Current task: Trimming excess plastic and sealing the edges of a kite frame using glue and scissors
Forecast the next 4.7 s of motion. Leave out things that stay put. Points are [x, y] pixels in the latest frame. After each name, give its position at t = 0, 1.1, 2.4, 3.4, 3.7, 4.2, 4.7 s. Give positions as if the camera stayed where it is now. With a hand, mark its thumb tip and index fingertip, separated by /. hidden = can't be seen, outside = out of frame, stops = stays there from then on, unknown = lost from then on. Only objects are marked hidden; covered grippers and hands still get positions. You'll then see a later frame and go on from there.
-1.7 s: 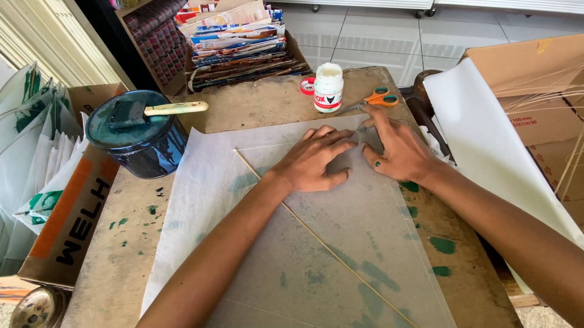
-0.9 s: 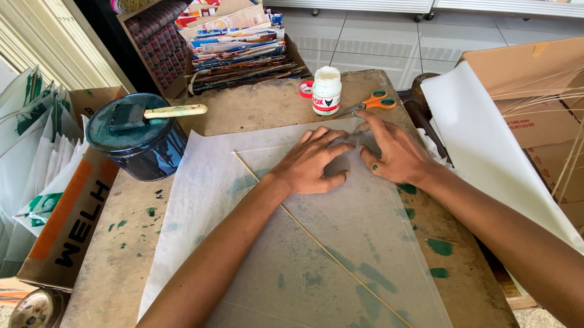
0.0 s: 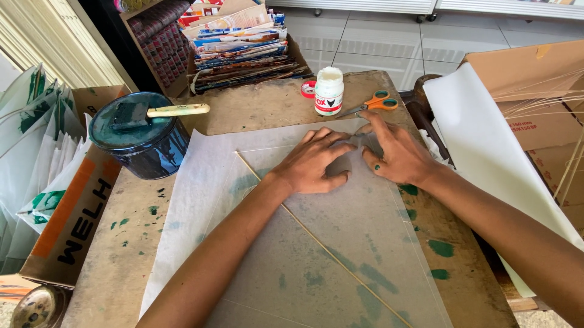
left hand: [347, 175]/[355, 151] [348, 176]/[358, 151] [347, 174]/[358, 148] [218, 212]/[243, 192] [173, 256]/[206, 236] [145, 302]/[178, 275] [152, 323]/[169, 288]
right hand: [365, 149]/[359, 113] [367, 144]/[357, 111] [367, 147]/[353, 113] [301, 188]/[278, 173] [245, 225]/[223, 215] [221, 253]/[203, 252] [220, 277]/[177, 281]

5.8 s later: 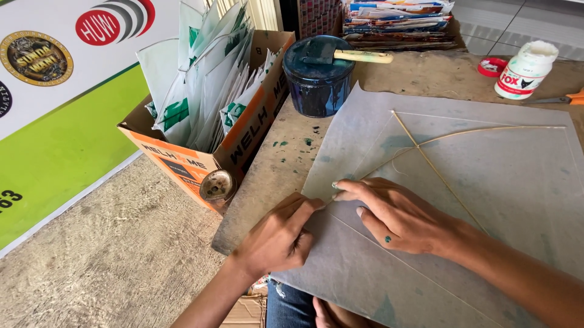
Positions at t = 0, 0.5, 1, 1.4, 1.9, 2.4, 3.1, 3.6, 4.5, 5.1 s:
left hand: [301, 234]/[322, 205] [316, 237]/[326, 209] [316, 237]/[321, 218] [313, 238]/[321, 218] [313, 238]/[321, 209] [311, 238]/[321, 209] [311, 236]/[322, 208] [312, 234]/[327, 197] [312, 235]/[327, 198] [315, 235]/[321, 213]
right hand: [364, 209]/[335, 185] [356, 215]/[339, 176] [357, 217]/[338, 180] [357, 219]/[338, 181] [356, 218]/[338, 181] [357, 218]/[338, 180] [356, 218]/[343, 173] [356, 217]/[339, 179] stops

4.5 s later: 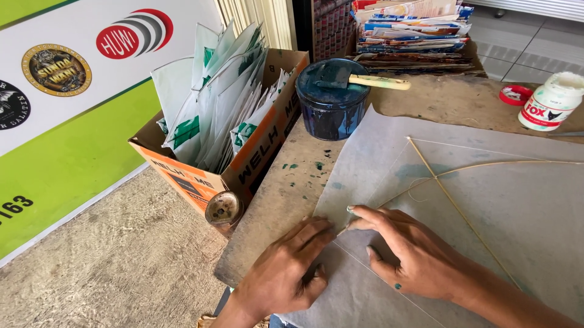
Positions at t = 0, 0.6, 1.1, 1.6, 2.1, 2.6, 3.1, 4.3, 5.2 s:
left hand: [320, 271]/[338, 232] [324, 272]/[331, 247] [322, 269]/[331, 246] [324, 269]/[338, 241] [361, 261]/[367, 225] [459, 217]/[451, 173] [463, 221]/[450, 177] [448, 199]/[447, 163] [436, 196]/[430, 159]
right hand: [370, 253]/[350, 209] [368, 252]/[351, 208] [372, 248]/[343, 222] [371, 244]/[364, 195] [430, 198]/[430, 160] [486, 204]/[473, 164] outside [572, 157]/outside outside

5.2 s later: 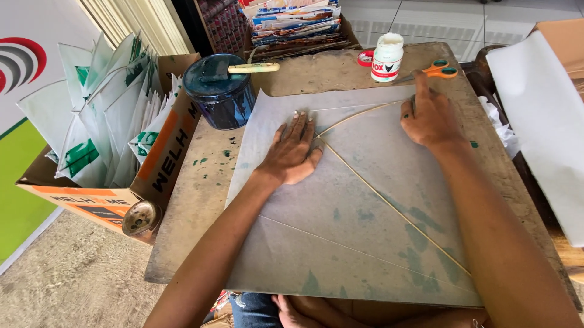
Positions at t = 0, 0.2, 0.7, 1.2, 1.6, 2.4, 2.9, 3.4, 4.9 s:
left hand: [320, 151]/[313, 124] [321, 152]/[312, 124] [321, 152]/[312, 124] [318, 151]/[311, 133] [318, 153]/[311, 136] [307, 148]/[314, 124] [309, 150]/[318, 128] [310, 152]/[320, 131] [313, 152]/[314, 132]
right hand: [409, 104]/[415, 76] [410, 105]/[415, 77] [415, 108]/[413, 81] [415, 110]/[414, 88] [411, 110]/[415, 87] [411, 107]/[414, 84] [418, 108]/[413, 80] [418, 106]/[415, 78] [436, 108]/[430, 77]

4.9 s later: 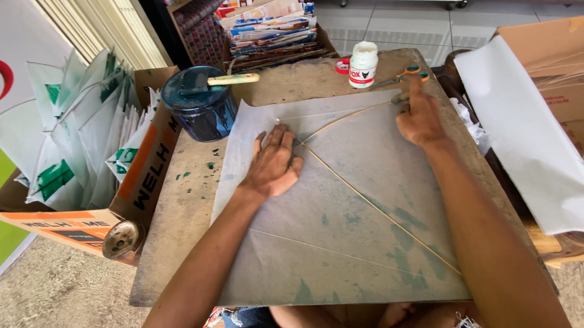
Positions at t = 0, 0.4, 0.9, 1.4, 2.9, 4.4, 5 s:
left hand: [297, 160]/[297, 140] [301, 158]/[303, 134] [301, 153]/[307, 139] [286, 147]/[297, 138] [291, 163]/[299, 153] [332, 156]/[322, 135] [336, 133]/[328, 117]
right hand: [412, 111]/[404, 82] [434, 95]/[436, 69] [409, 96]/[411, 76] [412, 114]/[407, 90] [399, 115]/[400, 96] [419, 116]/[418, 90] [424, 115]/[416, 94]

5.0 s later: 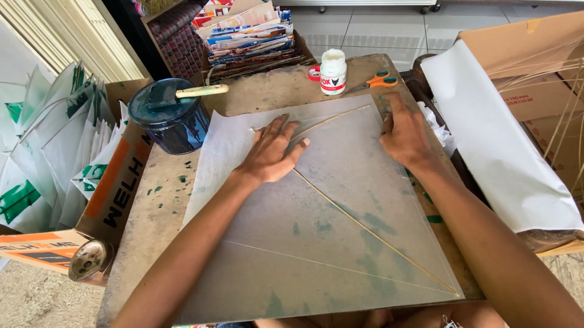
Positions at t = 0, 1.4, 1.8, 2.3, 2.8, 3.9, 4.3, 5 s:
translucent plastic kite with bamboo frame: [318, 202] [318, 202] [315, 201] [317, 200] [317, 206] [295, 227] [287, 227] [273, 218]
left hand: [306, 142]/[299, 125] [329, 116]/[330, 113] [324, 122]/[322, 117] [313, 128]/[310, 127] [313, 130]/[308, 131] [316, 155]/[311, 157] [319, 161]/[318, 162] [318, 162]/[317, 163]
right hand: [391, 120]/[383, 101] [377, 122]/[375, 104] [373, 124]/[370, 107] [368, 129]/[365, 110] [383, 124]/[382, 108] [381, 123]/[378, 105] [380, 123]/[376, 107] [378, 124]/[377, 110]

